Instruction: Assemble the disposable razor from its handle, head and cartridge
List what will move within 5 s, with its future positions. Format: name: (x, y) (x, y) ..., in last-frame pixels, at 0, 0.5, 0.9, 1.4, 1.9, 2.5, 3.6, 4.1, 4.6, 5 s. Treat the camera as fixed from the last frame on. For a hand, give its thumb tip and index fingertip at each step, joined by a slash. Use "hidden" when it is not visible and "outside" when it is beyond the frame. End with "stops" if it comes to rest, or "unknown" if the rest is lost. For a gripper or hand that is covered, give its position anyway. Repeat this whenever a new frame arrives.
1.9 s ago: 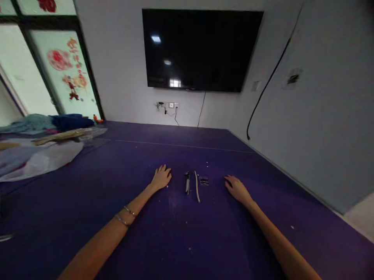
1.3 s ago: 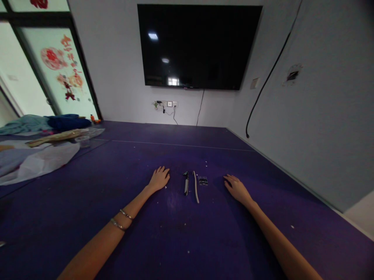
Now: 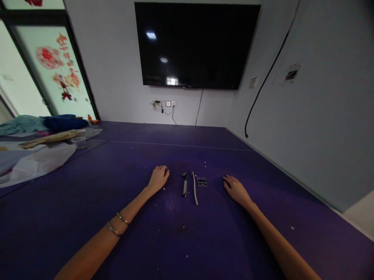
black and silver razor handle: (185, 186) (185, 187) (184, 186) (171, 172) (171, 174) (171, 177) (189, 174) stops
black razor cartridge: (184, 174) (184, 173) (184, 173) (178, 165) (176, 168) (177, 170) (191, 163) stops
left hand: (169, 171)/(169, 170) (191, 181)/(185, 182) (187, 178)/(184, 182) (176, 166)/(176, 170) (174, 166)/(174, 173) (177, 168)/(174, 174) (191, 169)/(193, 176) stops
right hand: (224, 183)/(222, 178) (225, 183)/(222, 178) (225, 183)/(222, 178) (225, 183)/(222, 178) (225, 183)/(223, 178) (225, 183)/(223, 178) (196, 164)/(193, 163) stops

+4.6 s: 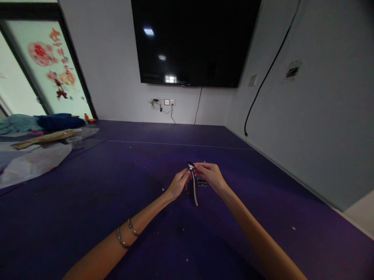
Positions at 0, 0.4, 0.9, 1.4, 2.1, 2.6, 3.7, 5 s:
black and silver razor handle: (189, 175) (189, 175) (190, 175) (174, 160) (174, 161) (179, 167) (187, 175) (188, 177)
black razor cartridge: (191, 164) (191, 163) (192, 163) (186, 168) (179, 173) hidden hidden hidden
white toothbrush: (195, 190) (195, 190) (195, 190) (195, 190) (195, 190) (194, 188) (215, 168) (210, 172)
left hand: (191, 171)/(193, 176) (190, 171)/(191, 177) (190, 171)/(191, 179) (176, 154)/(179, 161) (175, 154)/(178, 162) (181, 160)/(183, 168) (194, 179)/(190, 177) (197, 180)/(192, 178)
right hand: (196, 165)/(193, 165) (196, 165)/(194, 165) (197, 164)/(195, 165) (184, 171)/(182, 172) (187, 172)/(186, 172) (190, 188)/(197, 194) (220, 171)/(216, 174) (215, 174)/(212, 175)

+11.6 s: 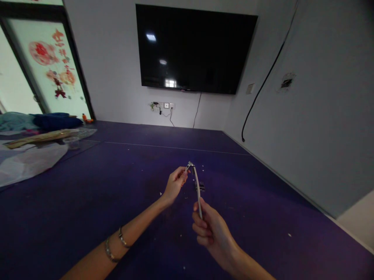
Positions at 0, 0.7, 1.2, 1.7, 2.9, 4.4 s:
black and silver razor handle: (186, 170) (186, 171) (185, 171) (185, 172) (196, 182) (190, 183)
white toothbrush: (198, 192) (200, 188) (194, 200) (218, 169) (213, 181) (210, 183)
left hand: (188, 171)/(190, 173) (189, 172)/(190, 175) (189, 172)/(189, 174) (190, 174)/(188, 175) (197, 182)/(201, 189) (194, 183)/(194, 188)
right hand: (201, 197)/(196, 207) (201, 194)/(197, 203) (197, 205)/(192, 217) (220, 170)/(221, 189) (215, 177)/(220, 193) (215, 182)/(219, 193)

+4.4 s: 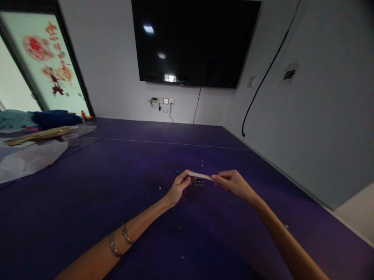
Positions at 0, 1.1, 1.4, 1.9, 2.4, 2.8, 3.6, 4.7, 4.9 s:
black and silver razor handle: (189, 177) (190, 177) (191, 176) (187, 171) (188, 174) (189, 169) (191, 173) stops
white toothbrush: (208, 177) (214, 176) (214, 176) (202, 174) (194, 187) (191, 194) (197, 190) (200, 189) (200, 188)
left hand: (192, 177)/(193, 182) (194, 177)/(196, 183) (194, 176)/(196, 182) (190, 170)/(191, 171) (193, 174)/(194, 175) (192, 174)/(193, 175) (194, 174)/(194, 176) stops
right hand: (213, 176)/(217, 187) (220, 174)/(224, 184) (220, 174)/(224, 183) (202, 183)/(199, 183) (196, 194)/(192, 204) (194, 199)/(191, 211) (199, 199)/(195, 209) stops

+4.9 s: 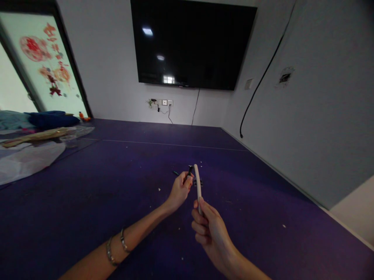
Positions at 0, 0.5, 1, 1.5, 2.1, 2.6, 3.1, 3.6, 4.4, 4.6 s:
black and silver razor handle: (188, 174) (185, 173) (186, 181) (187, 183) (187, 184) (187, 183) (187, 182) (187, 182) (187, 181) (184, 178)
white toothbrush: (199, 189) (202, 183) (202, 171) (202, 176) (201, 176) (202, 177) (203, 176) (202, 176) (205, 174) (206, 165)
left hand: (193, 177)/(193, 179) (190, 174)/(190, 176) (188, 183)/(188, 182) (189, 185)/(189, 186) (190, 187)/(189, 187) (191, 186)/(189, 186) (190, 185)/(188, 185) (191, 186)/(189, 185) (192, 184)/(189, 184) (190, 177)/(188, 178)
right hand: (198, 199)/(196, 208) (201, 191)/(197, 193) (204, 167)/(211, 179) (205, 170)/(210, 180) (203, 172)/(209, 183) (205, 173)/(210, 184) (206, 172)/(210, 183) (205, 172)/(209, 183) (207, 170)/(210, 180) (207, 168)/(207, 171)

